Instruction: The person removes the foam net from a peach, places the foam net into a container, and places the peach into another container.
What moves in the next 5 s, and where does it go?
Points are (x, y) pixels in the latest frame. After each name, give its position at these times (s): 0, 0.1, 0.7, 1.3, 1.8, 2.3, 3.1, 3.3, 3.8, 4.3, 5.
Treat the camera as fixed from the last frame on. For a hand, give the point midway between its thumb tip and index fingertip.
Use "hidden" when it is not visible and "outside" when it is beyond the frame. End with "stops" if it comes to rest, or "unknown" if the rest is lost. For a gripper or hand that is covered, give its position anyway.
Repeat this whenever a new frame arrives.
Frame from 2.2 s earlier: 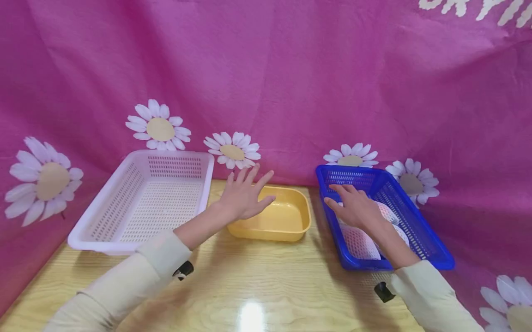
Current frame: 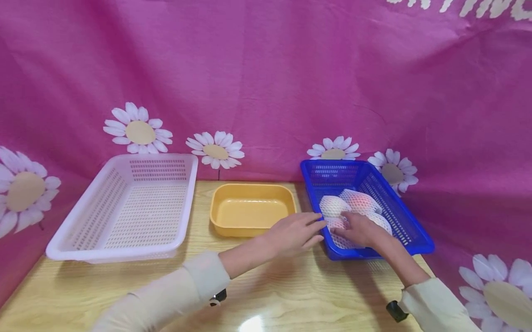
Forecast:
pink-red peach: (338, 230) (338, 230) (338, 230) (338, 230) (341, 227) (341, 227) (348, 221) (352, 216) (354, 209) (350, 202) (340, 198)
white foam net: (339, 233) (339, 233) (339, 233) (339, 233) (341, 228) (341, 227) (347, 222) (351, 219) (353, 212) (349, 206) (339, 202)
left hand: (325, 227) (330, 230) (338, 237) (339, 242) stops
right hand: (337, 220) (338, 221) (339, 224) (338, 224) (338, 227) (338, 228) (342, 220) (347, 216) (350, 206) (346, 200) (337, 196)

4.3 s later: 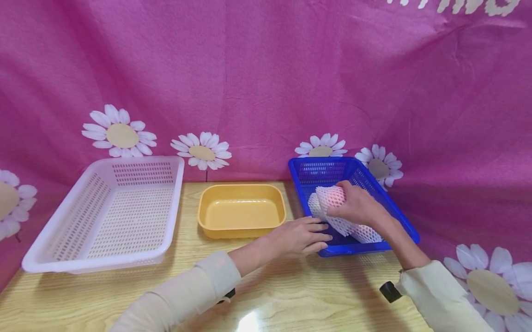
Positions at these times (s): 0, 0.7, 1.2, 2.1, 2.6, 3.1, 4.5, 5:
pink-red peach: (336, 200) (326, 196) (321, 195) (303, 199) (290, 202) (279, 210) (255, 237) (252, 244)
white foam net: (334, 205) (325, 201) (320, 199) (301, 202) (288, 206) (277, 214) (253, 241) (250, 248)
left hand: (329, 239) (328, 239) (327, 236) (297, 232) (276, 229) (261, 230) (240, 241) (237, 245)
right hand: (333, 197) (325, 193) (319, 192) (301, 195) (288, 199) (277, 207) (255, 233) (252, 241)

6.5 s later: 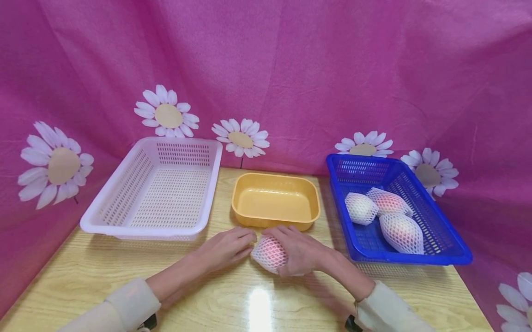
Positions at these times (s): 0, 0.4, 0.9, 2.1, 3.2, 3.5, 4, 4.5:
white foam net: (272, 255) (273, 256) (280, 263) stops
left hand: (258, 242) (258, 243) (256, 243) (243, 244) (225, 248) (230, 248) (243, 246) (253, 245)
right hand: (274, 248) (274, 250) (276, 255) (301, 259) (321, 266) (316, 264) (306, 260) (293, 256)

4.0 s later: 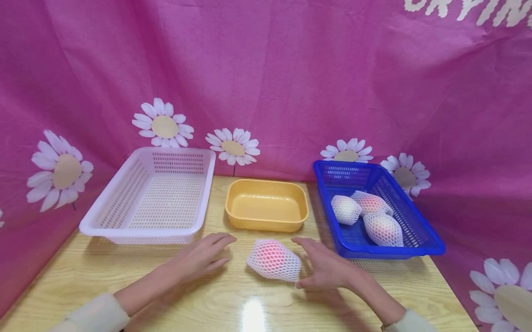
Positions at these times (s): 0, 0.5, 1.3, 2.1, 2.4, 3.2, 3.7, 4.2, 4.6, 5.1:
pink-red peach: (269, 257) (269, 257) (268, 257) (271, 246) (273, 239) (274, 235) (273, 235) (269, 235) (267, 233) (260, 227)
white foam net: (274, 260) (274, 260) (268, 258) (269, 247) (271, 239) (272, 236) (271, 238) (268, 238) (266, 236) (264, 230)
left hand: (237, 245) (247, 244) (258, 246) (254, 233) (256, 228) (263, 229) (267, 232) (267, 233) (266, 233) (263, 226)
right hand: (296, 256) (285, 253) (269, 252) (273, 243) (276, 235) (276, 231) (276, 232) (271, 229) (270, 227) (269, 222)

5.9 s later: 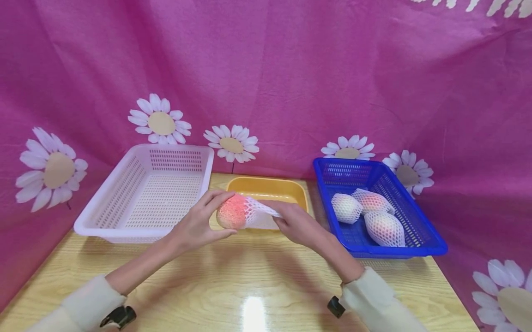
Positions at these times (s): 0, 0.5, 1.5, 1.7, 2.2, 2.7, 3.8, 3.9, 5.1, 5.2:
pink-red peach: (233, 212) (220, 205) (197, 197) (194, 196) (188, 193) (185, 192) (173, 195) (172, 195) (174, 200) (174, 200)
white foam net: (259, 214) (254, 201) (256, 200) (255, 198) (253, 204) (252, 207) (247, 205) (256, 204) stops
left hand: (241, 211) (227, 206) (204, 198) (201, 197) (196, 194) (193, 192) (181, 194) stops
right hand: (265, 208) (265, 198) (270, 199) (271, 197) (269, 204) (267, 212) (261, 203) (259, 200) (210, 203) (208, 204)

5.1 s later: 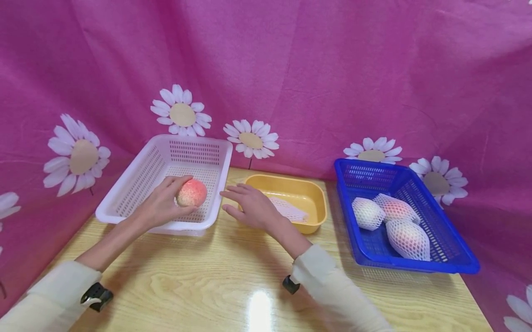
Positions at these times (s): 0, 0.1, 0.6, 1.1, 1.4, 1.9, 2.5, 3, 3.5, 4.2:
pink-red peach: (192, 194) (192, 194) (191, 195) (190, 198) (189, 200) (190, 205) (190, 209) (189, 212) (186, 214) (185, 215)
left hand: (200, 191) (200, 191) (200, 192) (199, 195) (199, 197) (200, 203) (201, 207) (199, 209) (194, 212) (198, 206)
right hand: (227, 199) (225, 200) (217, 204) (210, 209) stops

